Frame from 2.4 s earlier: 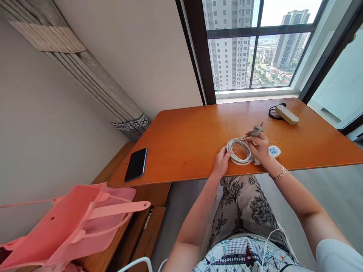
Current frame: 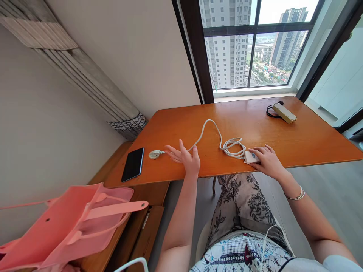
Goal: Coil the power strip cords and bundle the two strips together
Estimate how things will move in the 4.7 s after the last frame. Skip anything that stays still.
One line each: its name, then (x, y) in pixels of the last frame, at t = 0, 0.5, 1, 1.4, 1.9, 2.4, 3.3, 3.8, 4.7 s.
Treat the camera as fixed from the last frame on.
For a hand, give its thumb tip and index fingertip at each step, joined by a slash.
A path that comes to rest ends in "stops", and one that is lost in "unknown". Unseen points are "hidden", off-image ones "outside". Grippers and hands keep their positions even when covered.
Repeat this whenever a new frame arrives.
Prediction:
white power strip with white cord: (255, 156) (263, 154) (298, 145) (346, 143) (334, 138) (332, 136) (326, 132) stops
left hand: (195, 146)/(180, 139) (223, 153)/(225, 141) (194, 122)/(196, 132) (142, 123)/(146, 131) unknown
right hand: (251, 162)/(248, 150) (258, 159)/(257, 148) (291, 148)/(295, 139) (339, 146)/(343, 137) (328, 140)/(327, 132) (323, 138)/(319, 131) (308, 133)/(302, 132) (301, 130)/(299, 131) (280, 119)/(285, 119)

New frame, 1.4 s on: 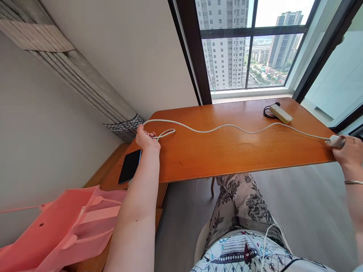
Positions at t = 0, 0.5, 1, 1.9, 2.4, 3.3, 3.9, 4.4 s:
white power strip with white cord: (337, 142) (329, 138) (324, 136) (320, 132) stops
yellowed power strip with black cord: (281, 113) (281, 113) (281, 113) (281, 113) (281, 113) (278, 115) (255, 66) (286, 46)
right hand: (334, 145)/(337, 137) (323, 140)/(323, 132) (319, 138)/(314, 131) (304, 133)/(299, 132) (297, 130)/(296, 131) (277, 120)/(281, 120) (284, 85)/(263, 90) (326, 82)/(288, 91)

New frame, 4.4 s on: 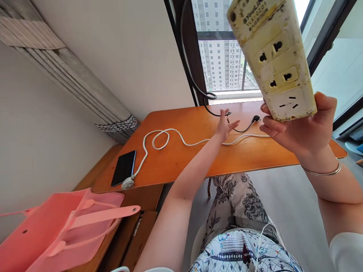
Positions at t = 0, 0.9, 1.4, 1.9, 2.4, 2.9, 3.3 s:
yellowed power strip with black cord: (273, 54) (330, 131) (318, 139) (315, 140) (319, 144) (320, 144) (327, 145)
left hand: (217, 106)/(227, 105) (212, 140)/(209, 138) (204, 139)/(203, 138) (196, 140)/(199, 134) (190, 126)/(195, 125) (180, 118)/(180, 116) (196, 142)/(195, 140)
right hand: (311, 87)/(278, 94) (348, 132)/(343, 133) unknown

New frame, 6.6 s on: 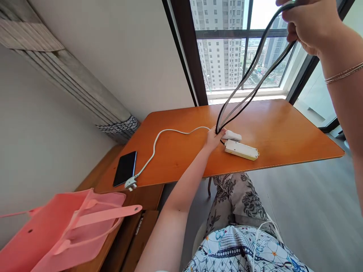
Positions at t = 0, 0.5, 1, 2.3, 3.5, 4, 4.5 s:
white power strip with white cord: (232, 136) (226, 137) (217, 132) (239, 144) (249, 149) (247, 149) (245, 149)
yellowed power strip with black cord: (241, 150) (236, 151) (225, 146) (250, 160) (237, 174) stops
left hand: (226, 127)/(224, 133) (219, 129)/(217, 134) (209, 119)/(207, 126) unknown
right hand: (282, 16)/(278, 7) (297, 64)/(294, 65) (273, 144)/(275, 144) (206, 125)/(208, 125) (226, 118)/(224, 110) (234, 128)/(230, 129) (233, 132)/(232, 131)

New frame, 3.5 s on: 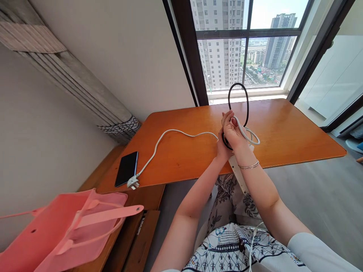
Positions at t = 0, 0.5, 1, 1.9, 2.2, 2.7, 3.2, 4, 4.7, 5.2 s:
white power strip with white cord: (250, 149) (248, 149) (246, 148) (243, 161) (244, 163) (242, 166) (234, 167) (243, 148) (239, 124) (254, 128)
yellowed power strip with black cord: (238, 174) (240, 175) (238, 176) (231, 180) (230, 179) (230, 181) (224, 182) (228, 177) (236, 162) (242, 159)
right hand: (227, 118)/(224, 110) (234, 127)/(230, 128) (234, 132)/(232, 131) (232, 131)/(231, 131) (234, 132)/(233, 131) (243, 136)/(241, 136) (254, 148)/(259, 148) (255, 100)/(265, 104) (257, 65)/(263, 64) (275, 68)/(281, 68)

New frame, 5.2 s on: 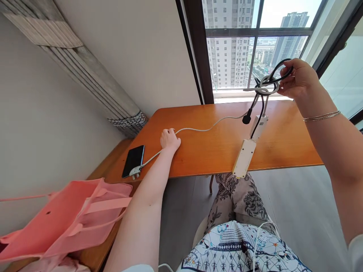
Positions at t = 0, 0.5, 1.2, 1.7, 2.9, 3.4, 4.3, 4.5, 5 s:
white power strip with white cord: (259, 128) (257, 129) (238, 141) (238, 146) (232, 152) (231, 152) (232, 153) stops
yellowed power strip with black cord: (244, 159) (242, 165) (236, 179) (228, 178) (223, 182) (223, 182) stops
left hand: (179, 138)/(173, 130) (181, 114)/(181, 120) (240, 99)/(234, 104) (224, 101)/(227, 105) (233, 101)/(222, 118) (231, 103)/(223, 118) (238, 103)/(232, 114) (239, 108)/(237, 118) (236, 106)/(232, 115)

